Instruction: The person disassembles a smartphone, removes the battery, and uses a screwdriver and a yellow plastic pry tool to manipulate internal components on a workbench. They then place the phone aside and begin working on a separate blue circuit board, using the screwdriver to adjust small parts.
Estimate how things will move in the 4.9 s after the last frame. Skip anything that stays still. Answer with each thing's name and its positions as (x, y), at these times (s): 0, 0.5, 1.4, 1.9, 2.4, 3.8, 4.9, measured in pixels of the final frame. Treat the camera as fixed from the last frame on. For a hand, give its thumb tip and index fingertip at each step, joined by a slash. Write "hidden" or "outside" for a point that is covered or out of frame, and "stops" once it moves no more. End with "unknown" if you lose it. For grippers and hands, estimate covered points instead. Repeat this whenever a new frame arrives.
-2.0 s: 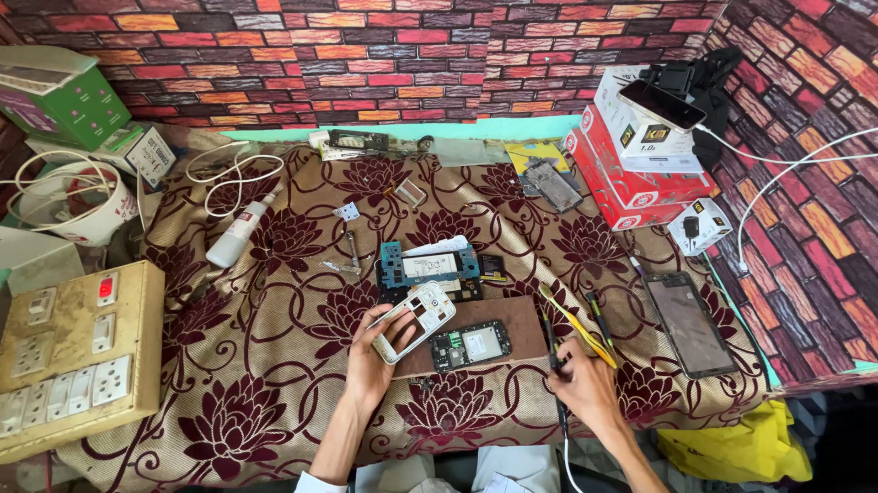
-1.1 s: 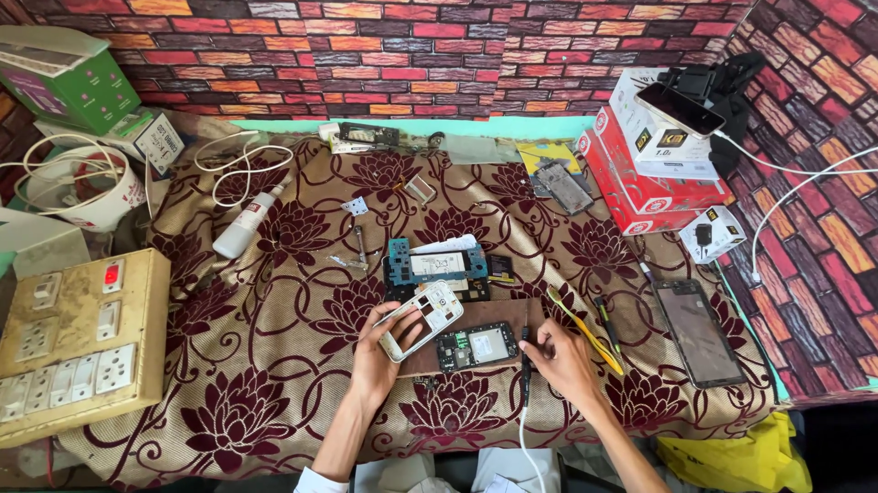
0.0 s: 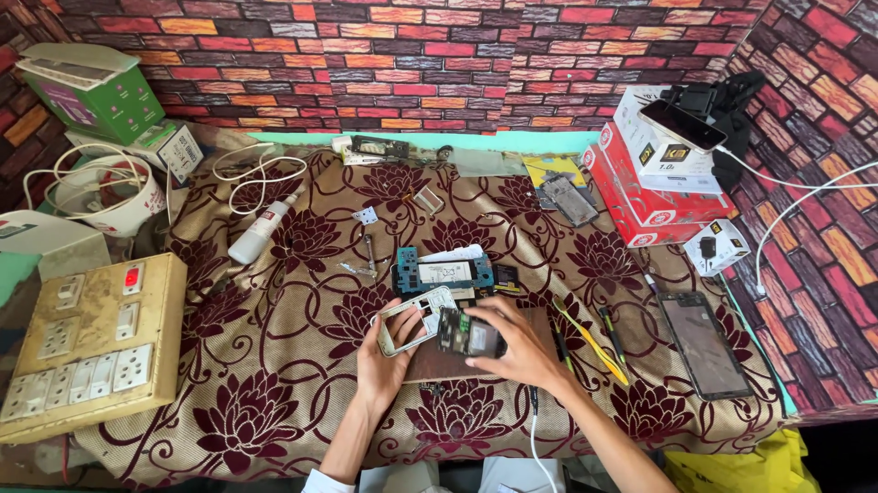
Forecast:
white phone housing frame: (416, 320) (420, 337) (445, 352) (427, 345) (430, 348) (421, 339) (422, 341)
black phone chassis with circuit board: (469, 336) (452, 300) (467, 305) (438, 338) (438, 348) (432, 340) (429, 347)
left hand: (377, 315)/(400, 300) (394, 323)/(414, 310) (415, 328)/(443, 321) (414, 332)/(438, 316) (421, 332)/(443, 320) (396, 325)/(434, 313) (413, 327)/(443, 318)
right hand: (469, 368)/(467, 313) (442, 333)/(459, 282) (450, 335)/(468, 288) (437, 362)/(449, 321) (442, 364)/(441, 320) (443, 381)/(453, 328) (432, 391)/(435, 340)

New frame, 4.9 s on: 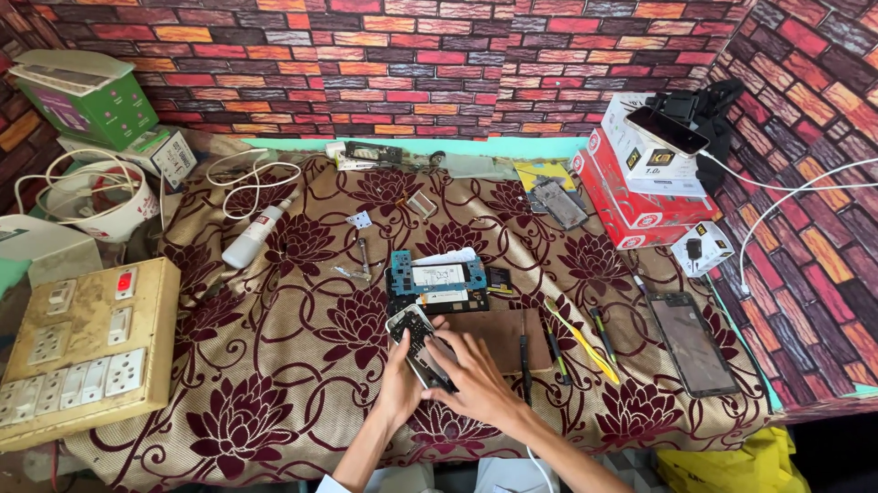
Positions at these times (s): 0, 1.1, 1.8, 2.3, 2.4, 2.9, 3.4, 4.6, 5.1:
white phone housing frame: (416, 345) (414, 345) (430, 345) (444, 321) (445, 322) (444, 321) (449, 319) (446, 339) (441, 335)
black phone chassis with circuit board: (423, 351) (418, 345) (432, 347) (444, 322) (445, 323) (444, 322) (449, 320) (446, 350) (444, 336)
left hand: (406, 330)/(437, 321) (393, 330)/(417, 318) (438, 345)/(443, 330) (439, 344)/(438, 333) (439, 345)/(435, 335) (438, 345)/(439, 335) (438, 353)/(439, 339) (427, 347)/(431, 340) (419, 335)/(416, 332)
right hand: (426, 395)/(429, 343) (455, 364)/(449, 347) (443, 368)/(438, 356) (447, 354)/(445, 330) (446, 351)/(447, 329) (452, 354)/(449, 342) (454, 349)/(452, 342) (459, 344)/(455, 340) (451, 351)/(450, 341)

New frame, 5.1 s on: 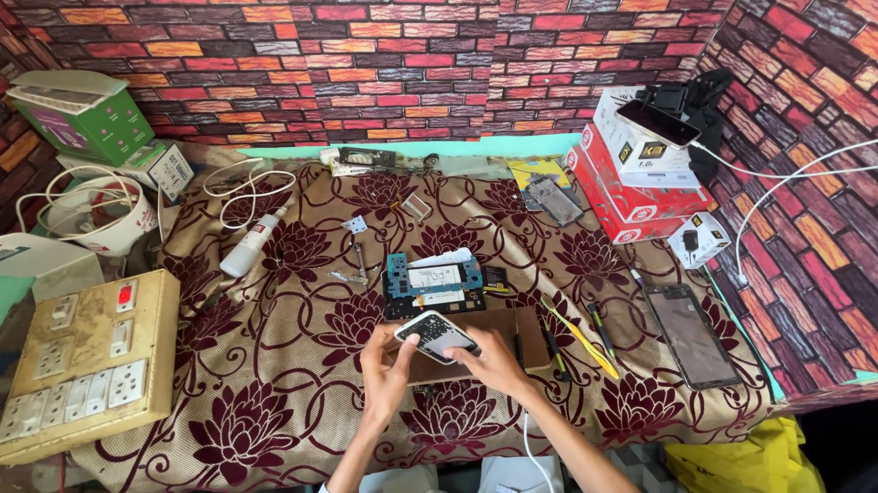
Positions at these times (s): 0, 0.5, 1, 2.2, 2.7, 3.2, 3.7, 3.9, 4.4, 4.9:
white phone housing frame: (436, 337) (432, 344) (442, 338) (407, 350) (415, 352) (420, 352) (419, 352) (417, 351) (408, 349) (404, 347)
black and yellow phone battery: (494, 279) (494, 279) (494, 279) (498, 273) (441, 343) (438, 368) (427, 374) (430, 390) (431, 407) (432, 396)
left hand: (414, 338)/(410, 334) (415, 337)/(415, 342) (427, 345)/(418, 325) (375, 324)/(420, 309) (393, 327)/(430, 317) (397, 330)/(433, 317) (398, 329)/(435, 317) (393, 326)/(432, 314) (376, 325)/(415, 306) (371, 323)/(412, 305)
right hand: (447, 352)/(446, 342) (451, 357)/(457, 351) (477, 341)/(473, 336) (485, 277)/(488, 268) (444, 352)/(435, 328) (441, 366)/(434, 350) (427, 370)/(425, 357) (426, 397)/(423, 377) (426, 408)/(429, 392) (452, 414)/(436, 399)

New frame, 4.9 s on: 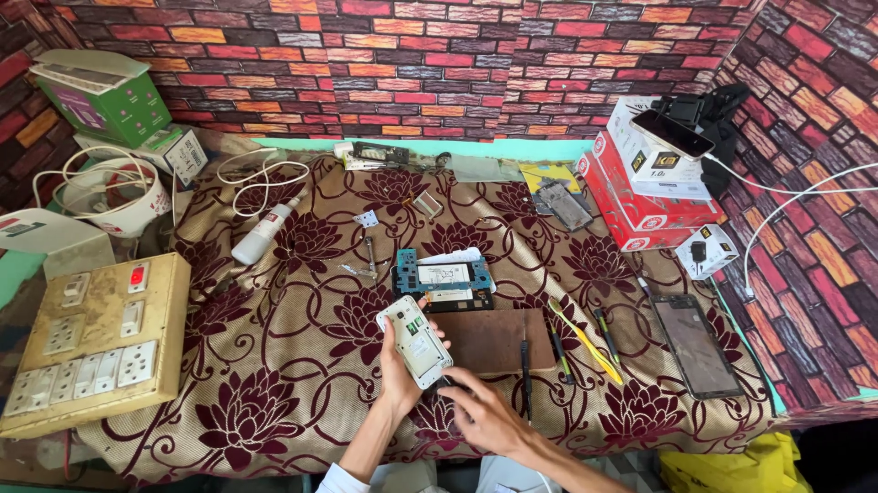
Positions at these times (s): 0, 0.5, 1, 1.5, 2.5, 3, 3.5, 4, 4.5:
white phone housing frame: (414, 342) (421, 342) (417, 342) (422, 345) (426, 346) (421, 345) (433, 352) (454, 335) (456, 337)
black and yellow phone battery: (439, 393) (450, 360) (431, 362) (453, 356) (443, 361) (430, 362) (437, 365) (457, 351) (457, 356)
left hand: (383, 317)/(424, 301) (406, 321)/(433, 307) (402, 319)/(427, 302) (410, 322)/(437, 307) (402, 327)/(439, 307) (393, 320)/(432, 307) (409, 325)/(448, 315) (452, 346)/(454, 338) (452, 346)/(451, 337)
right hand: (457, 411)/(443, 395) (455, 360)/(455, 349) (441, 374)/(438, 360) (455, 356)/(445, 351) (444, 375)/(455, 351) (444, 381)/(444, 350) (438, 380)/(447, 343) (456, 352)/(464, 345) (460, 345)/(460, 342)

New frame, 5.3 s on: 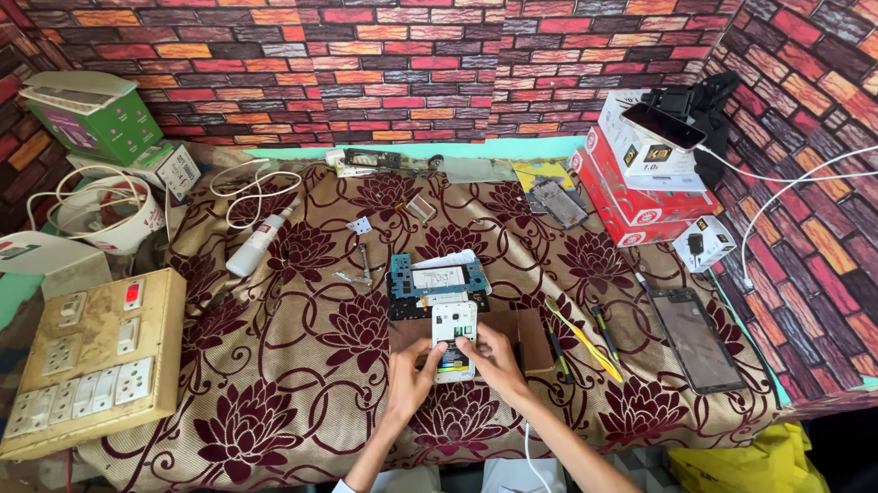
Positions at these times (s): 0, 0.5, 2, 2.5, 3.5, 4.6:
white phone housing frame: (454, 340) (449, 350) (465, 356) (473, 348) (481, 353) (478, 353)
black soldering iron with white cord: (520, 362) (520, 362) (576, 364) (570, 375) (562, 388) (558, 403)
left hand: (441, 348)/(443, 347) (443, 349)/(447, 341) (459, 354)/(454, 320) (480, 384)/(470, 343) (472, 381)/(467, 345) (469, 401)/(461, 356)
right hand: (457, 343)/(456, 337) (455, 358)/(456, 346) (557, 362)/(559, 342) (549, 373)/(548, 360) (544, 388)/(546, 384) (536, 390)/(535, 387)

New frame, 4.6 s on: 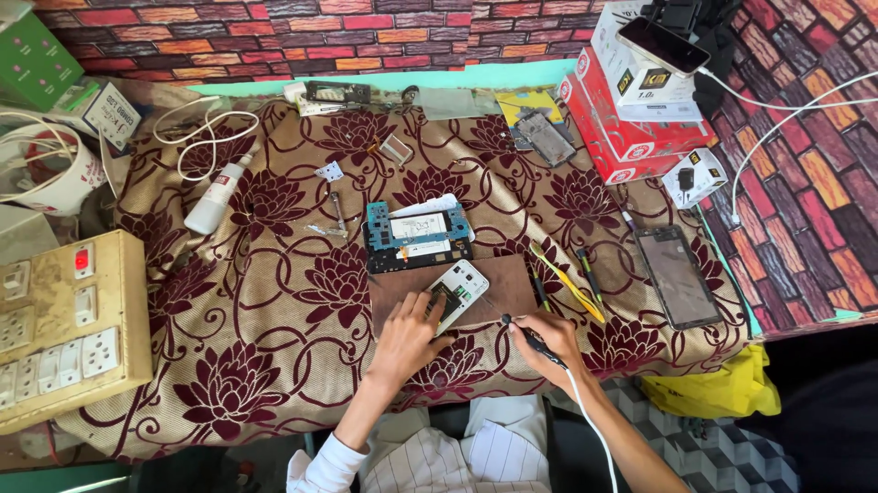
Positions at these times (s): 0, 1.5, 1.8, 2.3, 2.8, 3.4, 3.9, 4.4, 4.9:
black soldering iron with white cord: (535, 342) (531, 346) (531, 345) (537, 357) (545, 339) (544, 343) (538, 360) stops
left hand: (448, 342)/(437, 299) (405, 320)/(430, 285) stops

